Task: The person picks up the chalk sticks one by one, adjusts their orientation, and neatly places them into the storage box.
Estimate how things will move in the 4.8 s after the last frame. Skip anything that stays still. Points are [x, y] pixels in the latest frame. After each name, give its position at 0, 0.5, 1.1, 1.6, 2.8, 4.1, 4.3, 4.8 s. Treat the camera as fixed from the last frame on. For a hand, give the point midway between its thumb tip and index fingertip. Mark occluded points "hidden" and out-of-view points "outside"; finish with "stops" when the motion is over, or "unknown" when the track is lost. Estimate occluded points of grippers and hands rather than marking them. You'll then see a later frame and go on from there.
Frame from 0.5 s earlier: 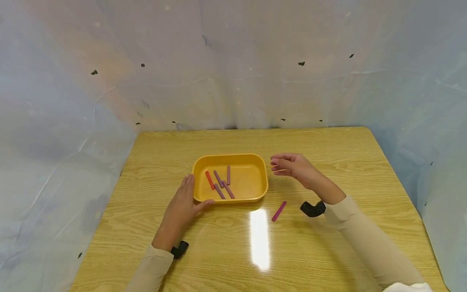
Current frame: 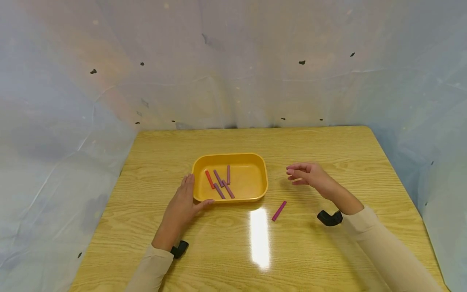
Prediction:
magenta chalk stick: [279, 211] [279, 211] [279, 211] [279, 212] [281, 216] [289, 191] [293, 189] [293, 179]
right hand: [286, 171] [284, 191] [276, 210] [273, 215] [277, 219] [287, 192] [289, 188] [290, 178]

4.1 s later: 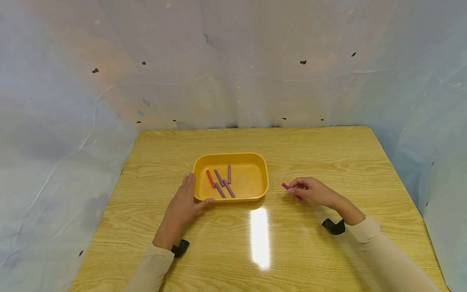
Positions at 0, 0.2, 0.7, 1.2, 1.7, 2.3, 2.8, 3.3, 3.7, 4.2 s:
magenta chalk stick: [290, 191] [293, 188] [294, 179] [288, 173] [277, 170] [257, 174] [245, 174] [240, 177] [238, 180] [238, 181]
right hand: [287, 191] [289, 187] [291, 178] [285, 172] [272, 169] [251, 173] [239, 174] [234, 177] [232, 181] [233, 183]

